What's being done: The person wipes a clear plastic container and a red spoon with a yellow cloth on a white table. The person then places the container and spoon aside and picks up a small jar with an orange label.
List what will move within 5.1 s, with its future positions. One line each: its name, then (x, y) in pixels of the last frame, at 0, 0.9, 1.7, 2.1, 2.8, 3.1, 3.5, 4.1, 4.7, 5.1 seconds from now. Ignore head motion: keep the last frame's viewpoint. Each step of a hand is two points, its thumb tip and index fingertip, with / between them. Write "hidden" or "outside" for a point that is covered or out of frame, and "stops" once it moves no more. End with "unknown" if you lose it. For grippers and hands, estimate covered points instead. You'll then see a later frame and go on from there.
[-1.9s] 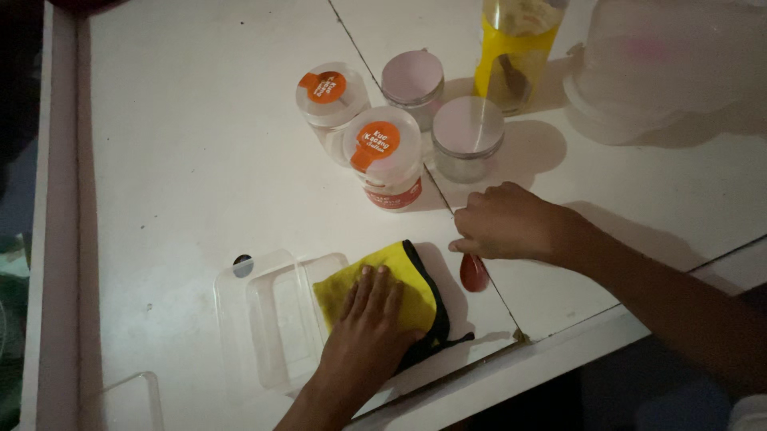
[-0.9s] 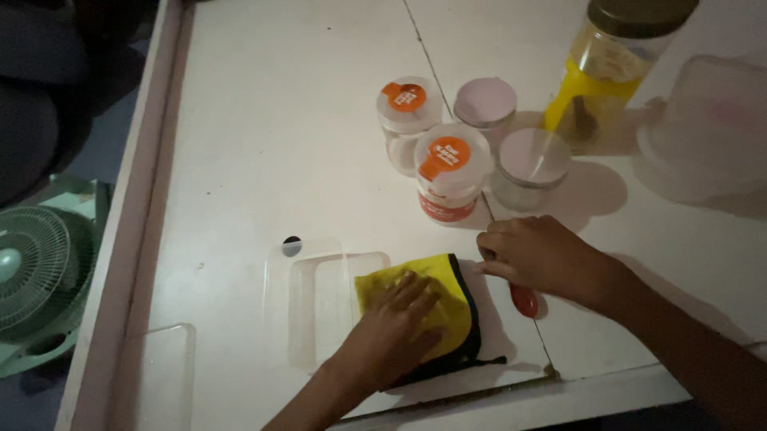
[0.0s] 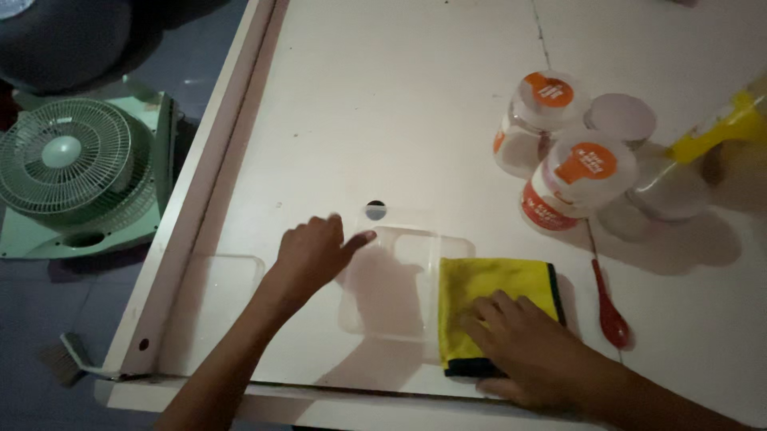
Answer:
yellow cloth with black trim: (497, 311) (425, 221) (417, 221) (414, 233) (422, 234) (435, 220) (433, 216) (421, 231) (425, 224) (432, 206)
clear rectangular plastic container: (393, 275) (411, 266) (411, 230) (405, 229) (415, 240) (416, 245) (421, 243) (408, 254) (409, 254) (416, 242)
left hand: (374, 235)/(331, 252) (368, 242)/(371, 235) (353, 220)/(355, 223) (350, 227)/(350, 228) (361, 229)/(363, 231) (364, 233)/(363, 242) (364, 230)/(361, 243) (359, 228)/(361, 241) (359, 229)/(355, 243) (361, 226)/(360, 236)
right hand: (477, 391)/(460, 322) (412, 260)/(398, 232) (407, 251)/(376, 237) (406, 265)/(372, 246) (399, 284)/(378, 253) (402, 252)/(395, 230) (398, 278)/(380, 225) (415, 281)/(393, 272) (409, 259)/(390, 243) (411, 250)/(391, 229)

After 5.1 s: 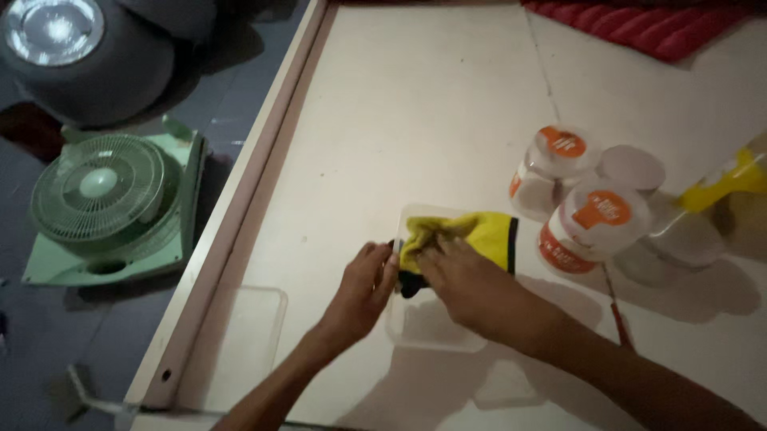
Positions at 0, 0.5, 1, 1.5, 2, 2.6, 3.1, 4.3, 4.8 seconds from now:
yellow cloth with black trim: (461, 245) (457, 260) (444, 274) (425, 253) (470, 198) (488, 231) (507, 237) (486, 287) (485, 284)
clear rectangular plastic container: (441, 279) (446, 288) (440, 277) (406, 242) (402, 229) (419, 246) (434, 265) (440, 278) (442, 292)
left hand: (394, 259)/(391, 269) (398, 257)/(394, 269) (392, 251)/(387, 264) (356, 230)/(357, 245) (348, 224)/(368, 235) (372, 235)/(390, 247) (390, 241)/(404, 253) (399, 248)/(412, 257) (401, 256)/(409, 265)
right hand: (441, 285)/(421, 264) (450, 303)/(420, 285) (444, 319)/(427, 315) (431, 285)/(419, 256) (481, 211)/(485, 197) (492, 256)/(484, 267) (502, 281)/(498, 274) (538, 277)/(510, 272) (538, 267)/(508, 262)

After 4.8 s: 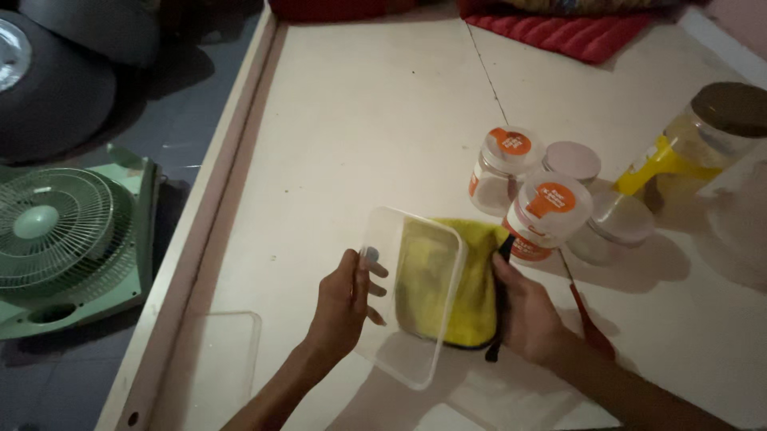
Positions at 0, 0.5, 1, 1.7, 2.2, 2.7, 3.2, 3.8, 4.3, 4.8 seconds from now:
yellow cloth with black trim: (453, 284) (457, 299) (448, 307) (436, 322) (433, 319) (481, 264) (481, 248) (480, 255) (473, 255) (467, 267)
clear rectangular plastic container: (410, 296) (416, 303) (425, 312) (433, 312) (427, 309) (401, 285) (409, 281) (410, 281) (436, 263) (428, 228)
left hand: (366, 265)/(376, 273) (375, 273)/(377, 273) (384, 275)/(386, 282) (389, 278)/(375, 297) (388, 275)/(377, 294) (359, 260)/(352, 281) (365, 261)/(360, 280) (368, 261)/(363, 276) (422, 327)/(388, 243) (395, 295)/(410, 287)
right hand: (499, 262)/(472, 259) (498, 270)/(477, 268) (490, 274)/(466, 273) (473, 286)/(449, 288) (469, 282)/(448, 286) (484, 291)/(482, 282) (483, 291)/(474, 279) (486, 293)/(479, 286) (507, 263)/(492, 251) (500, 266)/(482, 256)

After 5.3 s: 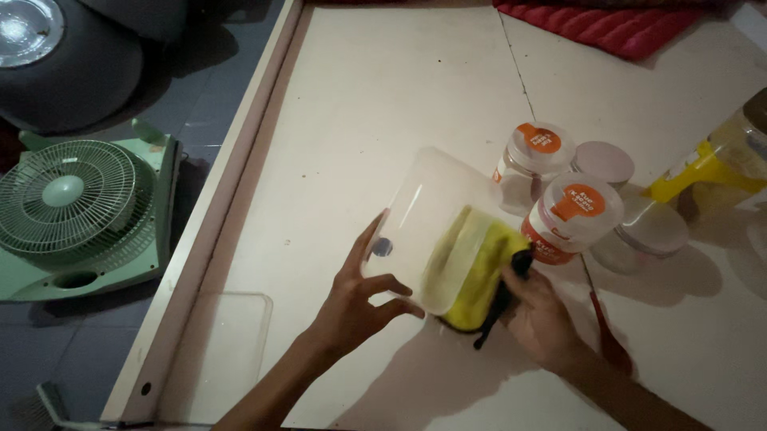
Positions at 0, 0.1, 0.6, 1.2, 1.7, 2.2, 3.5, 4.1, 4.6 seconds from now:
yellow cloth with black trim: (477, 271) (479, 264) (486, 262) (471, 293) (456, 296) (464, 287) (463, 291) (496, 275) (488, 271)
clear rectangular plastic container: (431, 231) (436, 237) (440, 243) (427, 243) (414, 230) (423, 224) (445, 279) (400, 235) (409, 236)
left hand: (421, 313)/(406, 297) (422, 317)/(409, 301) (423, 326)/(412, 311) (420, 310)/(405, 294) (392, 276)/(387, 274) (399, 291)/(391, 281) (430, 332)/(417, 330) (406, 298)/(390, 288) (406, 307)/(377, 289)
right hand: (512, 266)/(493, 259) (519, 264)/(499, 256) (525, 267)/(504, 257) (498, 291)/(476, 292) (500, 283)/(479, 270) (511, 272)/(482, 262) (461, 318)/(451, 284) (535, 265)/(516, 252) (518, 293)/(510, 262)

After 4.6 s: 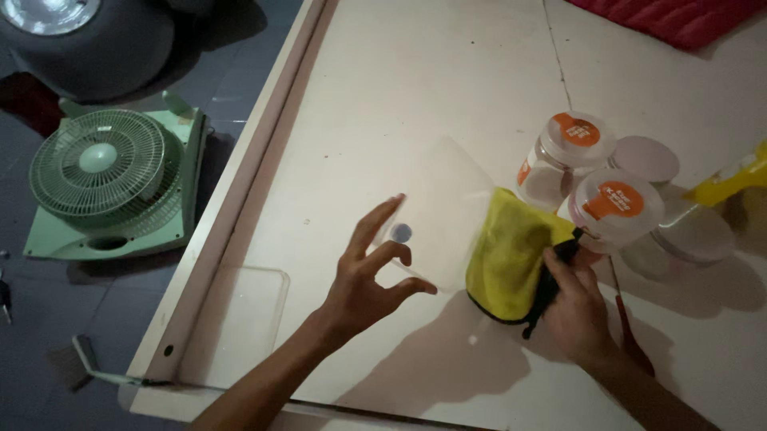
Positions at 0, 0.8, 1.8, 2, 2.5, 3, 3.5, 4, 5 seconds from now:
yellow cloth with black trim: (518, 257) (506, 273) (545, 224) (460, 246) (439, 235) (459, 259) (478, 275) (478, 280) (493, 258)
clear rectangular plastic container: (441, 215) (464, 246) (423, 213) (451, 245) (451, 238) (473, 261) (492, 277) (491, 271) (473, 245)
left hand: (434, 288)/(406, 268) (423, 314)/(395, 271) (418, 270)/(356, 180) (438, 304)/(394, 202) (426, 297)/(404, 230) (434, 305)/(417, 256) (448, 325)/(438, 274) (446, 314)/(436, 276) (435, 287)/(407, 262)
right hand: (549, 282)/(543, 250) (545, 246)/(533, 228) (542, 255)/(552, 227) (480, 291)/(471, 251) (456, 265)/(436, 252) (454, 294)/(423, 274) (467, 306)/(439, 283) (469, 306)/(444, 290) (490, 289)/(471, 260)

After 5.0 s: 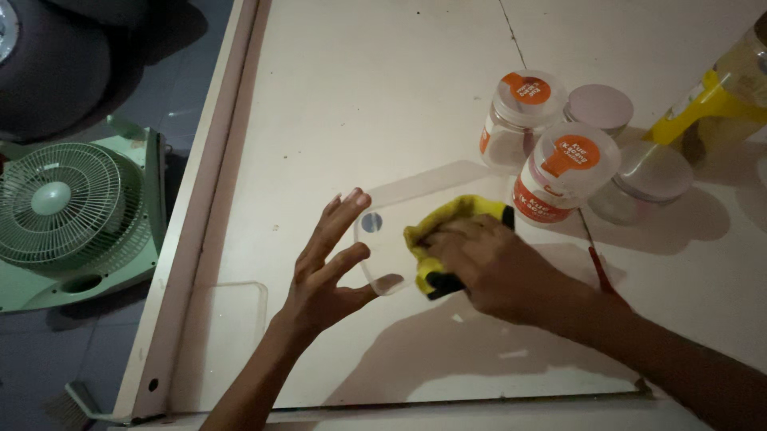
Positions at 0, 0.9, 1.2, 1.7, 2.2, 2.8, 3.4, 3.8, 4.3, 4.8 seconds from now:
yellow cloth with black trim: (453, 239) (436, 233) (419, 254) (431, 220) (429, 261) (428, 272) (428, 257) (554, 222) (441, 271) (448, 263)
clear rectangular plastic container: (429, 230) (412, 223) (429, 240) (416, 231) (438, 234) (440, 239) (419, 230) (363, 180) (432, 200) (442, 212)
left hand: (398, 279)/(363, 260) (395, 276)/(357, 255) (401, 290)/(372, 263) (400, 278)/(360, 264) (408, 292)/(370, 275) (408, 290)/(381, 273) (404, 282)/(380, 249) (336, 217)/(309, 206) (370, 234)/(401, 232) (376, 235)/(416, 242)
right hand: (454, 271)/(431, 246) (441, 265)/(415, 233) (435, 292)/(406, 270) (446, 251)/(428, 213) (435, 296)/(405, 266) (430, 297)/(396, 261) (444, 280)/(422, 261) (572, 225)/(571, 204) (438, 303)/(411, 289) (444, 301)/(413, 281)

